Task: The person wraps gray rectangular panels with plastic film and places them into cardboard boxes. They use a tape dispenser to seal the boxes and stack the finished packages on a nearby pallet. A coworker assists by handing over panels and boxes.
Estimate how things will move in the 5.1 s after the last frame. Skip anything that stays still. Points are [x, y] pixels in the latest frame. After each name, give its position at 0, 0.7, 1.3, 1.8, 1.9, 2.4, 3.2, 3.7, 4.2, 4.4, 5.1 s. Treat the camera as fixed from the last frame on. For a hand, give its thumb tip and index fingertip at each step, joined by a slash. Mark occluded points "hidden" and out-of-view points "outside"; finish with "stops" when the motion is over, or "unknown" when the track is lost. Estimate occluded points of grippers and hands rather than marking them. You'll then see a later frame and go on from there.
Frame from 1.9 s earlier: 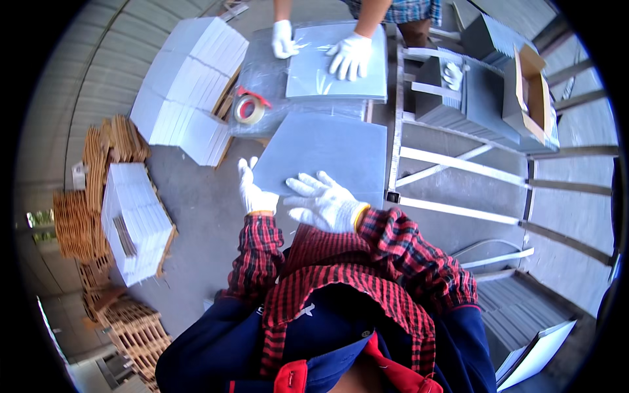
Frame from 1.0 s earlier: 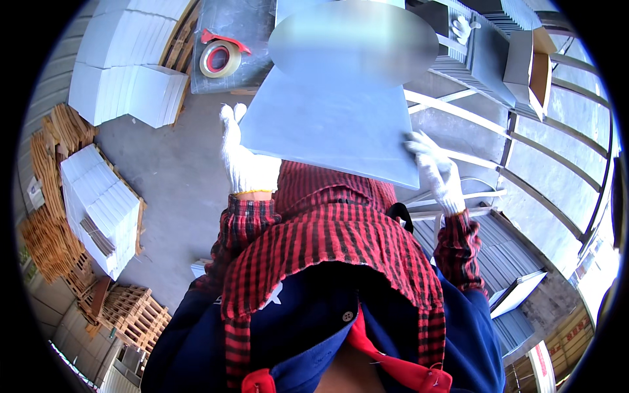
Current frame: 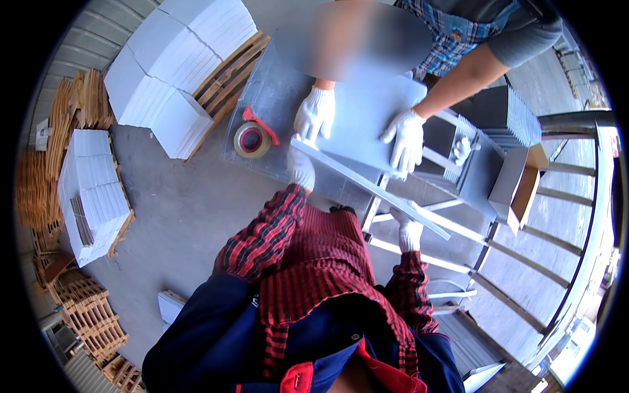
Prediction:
gray rectangular panel: [369, 187] [378, 126] [363, 116] [356, 120] [358, 120] [369, 117] hidden hidden hidden hidden hidden
stack of gray panels: [369, 123] [369, 123] [369, 123] [369, 123] [369, 123] [373, 114] [313, 64] [302, 87] [301, 90] [299, 97] [295, 115]
left hand: [295, 140]/[306, 137] [330, 111]/[315, 114] [311, 105]/[301, 105] [316, 103]/[304, 104] [317, 104]/[304, 103] [352, 145]/[346, 123] [291, 68]/[299, 60] [341, 94]/[346, 95] [322, 66]/[320, 66] [320, 54]/[320, 54] [307, 96]/[323, 91]
right hand: [396, 209]/[396, 204] [413, 159]/[409, 152] [401, 135]/[412, 128] [389, 154]/[393, 158] [392, 153]/[395, 154] [404, 153]/[396, 153] [318, 101]/[362, 102] [342, 144]/[344, 130] [314, 114]/[322, 114] [314, 181]/[319, 178] [235, 279]/[238, 278]

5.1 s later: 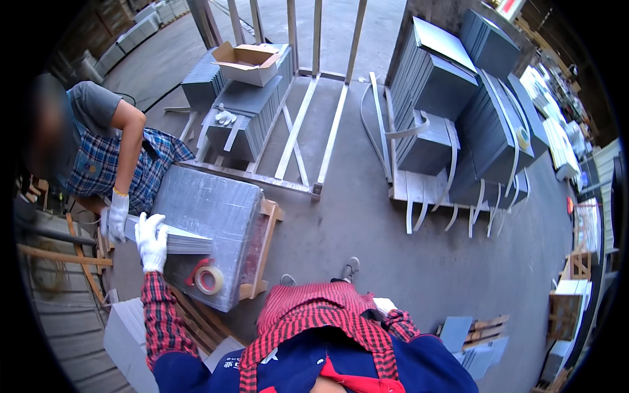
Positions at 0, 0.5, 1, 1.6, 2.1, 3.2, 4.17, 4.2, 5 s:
stack of gray panels: [175, 239] [146, 232] stops
white cardboard box: [443, 43] [443, 43] [443, 43] [443, 43] [436, 42] [361, 29] [200, 199] [198, 198] [195, 205]
left hand: [163, 230]/[160, 220] [281, 233]/[279, 232] [324, 166]/[321, 167] [396, 90]/[394, 93] [429, 48]/[419, 41] [350, 35]/[337, 33] [177, 261]/[160, 269] [178, 259]/[159, 264] [186, 244]/[163, 244]
right hand: [368, 306]/[369, 304] [399, 225]/[395, 221] [423, 197]/[420, 200] [454, 116]/[452, 114] [466, 73]/[475, 77] [403, 15]/[402, 5] [197, 125]/[191, 115] [196, 124]/[190, 114] [186, 153]/[178, 154]

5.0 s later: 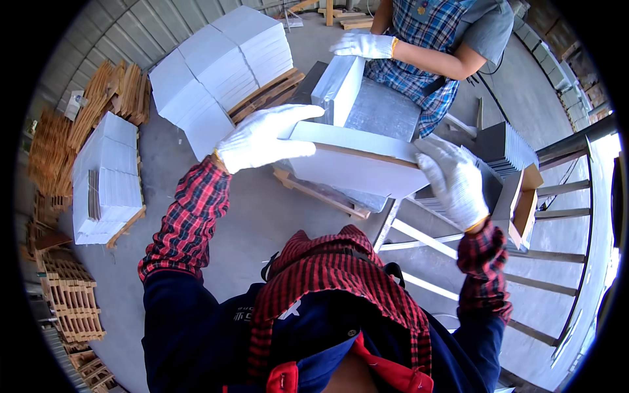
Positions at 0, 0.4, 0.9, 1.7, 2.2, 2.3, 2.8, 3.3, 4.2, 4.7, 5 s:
white cardboard box: [359, 162] [354, 176] [354, 167] [359, 174] [394, 159] [398, 162] [393, 160] [385, 192] [501, 218] [472, 135] [452, 117]
left hand: [311, 148]/[318, 113] [287, 168]/[295, 132] [294, 113]/[302, 89] [312, 178]/[321, 143] [320, 162]/[311, 138] [328, 175]/[320, 133] [335, 168]/[344, 150] [385, 193]/[395, 173] [449, 228]/[461, 215] [356, 40]/[362, 32] [364, 32]/[369, 34]
right hand: [422, 159]/[424, 144] [438, 172]/[434, 169] [421, 156]/[421, 157] [407, 201]/[418, 166] [465, 191]/[477, 147] [462, 170]/[474, 154] [418, 157]/[431, 146] [388, 165]/[392, 149] [449, 293]/[455, 287] [401, 230]/[423, 217] [352, 183]/[370, 169]

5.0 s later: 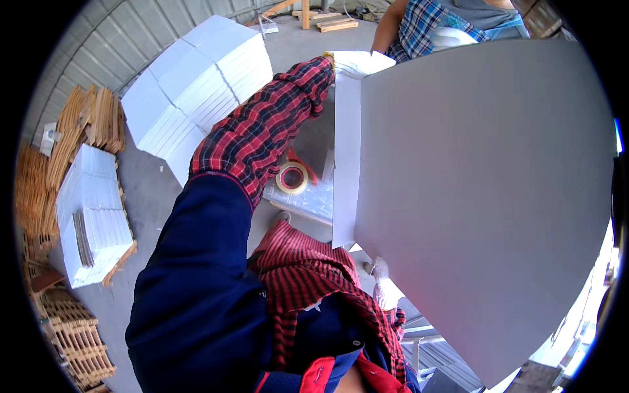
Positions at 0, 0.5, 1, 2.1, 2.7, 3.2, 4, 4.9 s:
white cardboard box: [472, 192] [444, 225] [432, 202] [416, 171] [383, 147] [359, 161] [350, 145] [362, 154]
left hand: [379, 72]/[382, 71] [400, 89]/[401, 90] [397, 78]/[398, 82] [398, 5]/[407, 2] [423, 59]/[404, 77] [384, 123]/[378, 125] [360, 124]/[359, 127] [371, 117]/[362, 83]
right hand: [371, 256]/[388, 242] [347, 225]/[367, 215] [338, 220]/[357, 214] [334, 207]/[359, 211] [339, 183]/[359, 199] [330, 193]/[352, 202] [342, 204]/[352, 191] [358, 192]/[386, 184]

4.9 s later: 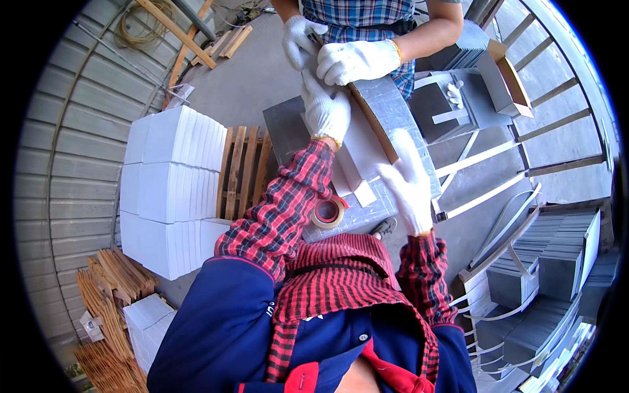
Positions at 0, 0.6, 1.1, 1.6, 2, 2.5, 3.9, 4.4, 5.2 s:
white cardboard box: [359, 133] [341, 135] [350, 143] [345, 136] [343, 137] [291, 100] [319, 113] [316, 105] [316, 105]
red tape dispenser: [327, 211] [327, 211] [329, 210] [378, 274] [420, 258] [354, 153] [333, 138] [317, 121] [327, 113]
left hand: [337, 94]/[305, 73] [316, 108]/[297, 88] [378, 136]/[380, 135] [375, 124]/[377, 118] [379, 126]/[386, 121] [321, 102]/[362, 113] [345, 100]/[369, 95] [345, 94]/[363, 80] [313, 63]/[323, 50]
right hand: [384, 169]/[400, 141] [359, 174]/[361, 146] [332, 209]/[347, 193] [382, 282]/[380, 263] [432, 267]/[445, 235] [372, 174]/[400, 136] [356, 164]/[380, 126] [339, 157]/[355, 112] [349, 147]/[350, 108]

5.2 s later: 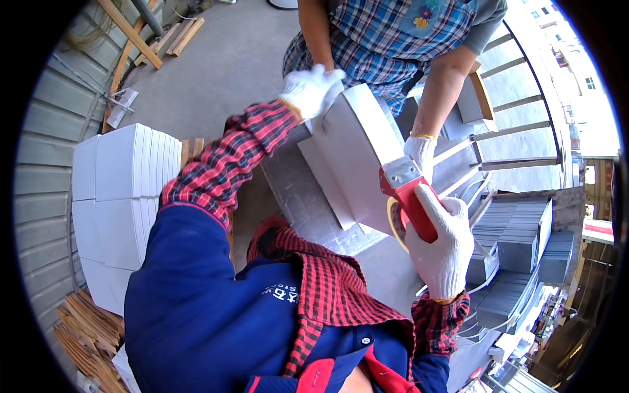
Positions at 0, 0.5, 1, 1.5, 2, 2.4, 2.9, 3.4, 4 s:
white cardboard box: [356, 157] [356, 157] [371, 183] [379, 195] [389, 183] [396, 185] [396, 179] [316, 190] [351, 170]
red tape dispenser: [407, 200] [418, 211] [434, 291] [421, 275] [412, 269] [412, 215] [424, 205] stops
left hand: [324, 89]/[336, 74] [314, 149]/[319, 141] [374, 163]/[411, 159] [407, 233]/[423, 210] [402, 241]/[420, 230] [430, 221]/[430, 209] [391, 199]/[378, 161] [321, 231]/[276, 202] [297, 221]/[306, 216]
right hand: [415, 225]/[424, 193] [412, 227]/[421, 195] [425, 297]/[435, 278] [409, 275]/[414, 260] [409, 265]/[411, 248] [410, 214]/[415, 202] [391, 228]/[391, 219] [351, 204]/[337, 198] [381, 240]/[382, 229]

